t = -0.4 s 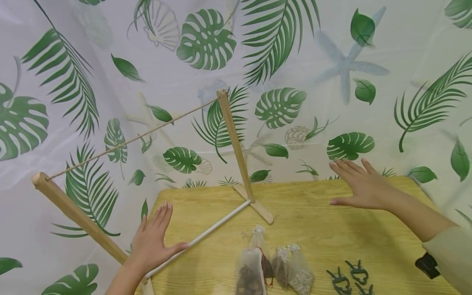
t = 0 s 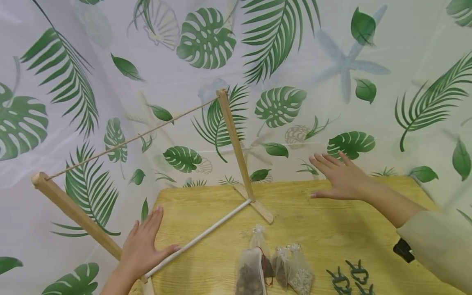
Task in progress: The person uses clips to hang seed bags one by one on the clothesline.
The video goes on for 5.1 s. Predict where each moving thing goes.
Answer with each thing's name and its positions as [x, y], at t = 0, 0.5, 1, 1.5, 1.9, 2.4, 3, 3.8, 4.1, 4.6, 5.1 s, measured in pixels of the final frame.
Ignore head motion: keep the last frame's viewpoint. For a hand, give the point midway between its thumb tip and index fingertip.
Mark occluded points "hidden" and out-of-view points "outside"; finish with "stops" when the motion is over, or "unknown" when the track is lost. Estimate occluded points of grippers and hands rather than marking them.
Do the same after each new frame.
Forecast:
wooden clothesline rack: [201, 237] [201, 237] [201, 237] [201, 237] [201, 237] [201, 237] [198, 237] [199, 237] [202, 236] [213, 234] [224, 229]
left hand: [184, 219] [177, 222] [167, 235] [148, 243] [126, 244] [124, 231] [122, 234] [122, 236] [124, 233] [136, 226] [151, 217]
right hand: [311, 174] [289, 168] [274, 165] [261, 162] [249, 159] [245, 152] [244, 153] [247, 154] [251, 154] [264, 153] [278, 153]

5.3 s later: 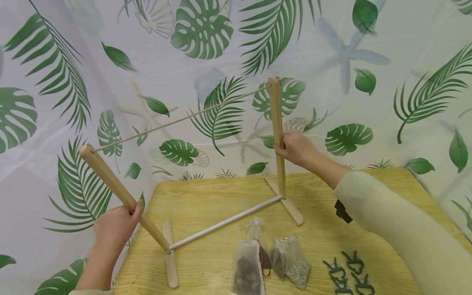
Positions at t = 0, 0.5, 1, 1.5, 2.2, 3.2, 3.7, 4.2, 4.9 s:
wooden clothesline rack: [226, 222] [239, 219] [256, 217] [271, 215] [287, 215] [298, 215] stops
left hand: [153, 209] [165, 202] [184, 193] [201, 185] [218, 174] [231, 181] [237, 200] [264, 225] [291, 241]
right hand: [282, 147] [298, 148] [320, 149] [344, 152] [369, 156] [386, 164] [376, 196] [360, 225] [344, 243]

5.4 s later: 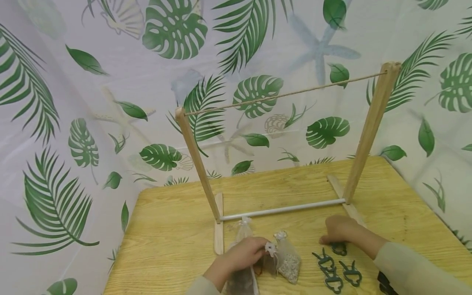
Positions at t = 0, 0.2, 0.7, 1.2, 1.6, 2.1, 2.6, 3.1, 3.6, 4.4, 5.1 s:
small mesh bag of brown seeds: [270, 260] [269, 259] [270, 259] [270, 259] [270, 258] [272, 249] [272, 231] [273, 217] [281, 194] [313, 160] [337, 131]
dark green plastic clip: [339, 247] [331, 239] [332, 239] [334, 240] [325, 229] [325, 222] [319, 207] [320, 192] [325, 170] [356, 116] [368, 71]
left hand: [275, 244] [272, 245] [269, 244] [271, 244] [270, 243] [274, 234] [277, 216] [281, 201] [289, 179] [315, 143] [336, 114]
right hand: [325, 231] [320, 227] [318, 227] [323, 231] [326, 228] [322, 218] [315, 200] [318, 186] [324, 166] [354, 119] [368, 71]

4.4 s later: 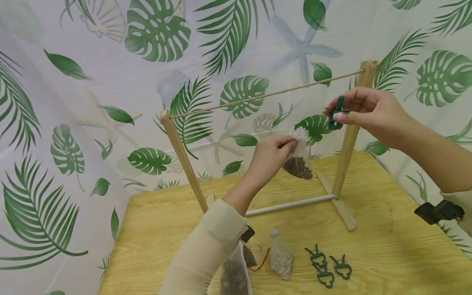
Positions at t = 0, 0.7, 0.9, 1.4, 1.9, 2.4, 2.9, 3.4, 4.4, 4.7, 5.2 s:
small mesh bag of brown seeds: [298, 158] [320, 129] [325, 124] [330, 122] [328, 120] [329, 121] stops
dark green plastic clip: [337, 114] [344, 70] [342, 66] [338, 72] [338, 78] [335, 79] [336, 90] stops
left hand: [300, 142] [319, 113] [326, 107] [329, 103] [331, 99] [330, 101] [330, 110] [324, 134] [298, 204] [288, 216] [279, 228]
right hand: [335, 116] [346, 70] [341, 67] [338, 72] [335, 79] [331, 82] [344, 83] [364, 99] [340, 176] [335, 197] [327, 223]

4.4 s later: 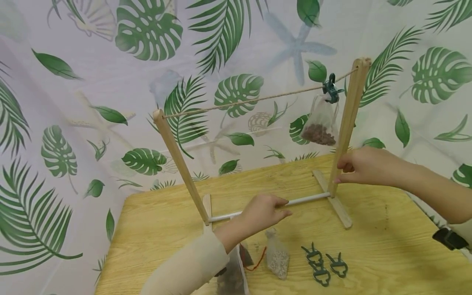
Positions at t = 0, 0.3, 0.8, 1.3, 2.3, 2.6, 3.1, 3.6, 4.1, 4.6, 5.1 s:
small mesh bag of pale seeds: [277, 256] [277, 256] [277, 256] [277, 256] [277, 256] [276, 256] [277, 256] [274, 241] [267, 218] [263, 203] [268, 189]
dark green plastic clip: [313, 255] [313, 255] [313, 255] [313, 255] [318, 246] [312, 236] [304, 221] [308, 207] [302, 195] [305, 171] [303, 149]
left hand: [294, 203] [284, 215] [275, 227] [274, 230] [278, 233] [280, 234] [279, 234] [275, 218] [270, 198] [268, 181] [272, 165]
right hand: [335, 175] [330, 195] [322, 221] [313, 239] [312, 233] [312, 231] [303, 222] [299, 205] [297, 192] [301, 169] [298, 148]

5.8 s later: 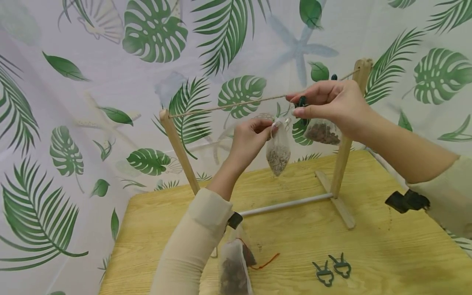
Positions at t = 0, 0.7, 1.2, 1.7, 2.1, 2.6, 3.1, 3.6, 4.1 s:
small mesh bag of pale seeds: [278, 150] [287, 134] [288, 133] [291, 137] [289, 140] stops
dark green plastic clip: [302, 110] [296, 84] [291, 94] [291, 94] [291, 99] stops
left hand: [280, 128] [290, 110] [290, 107] [290, 111] [286, 124] [282, 156] [272, 185] [262, 205] [246, 218]
right hand: [296, 111] [291, 87] [285, 96] [286, 101] [288, 98] [293, 114] [298, 156] [306, 198] [323, 224]

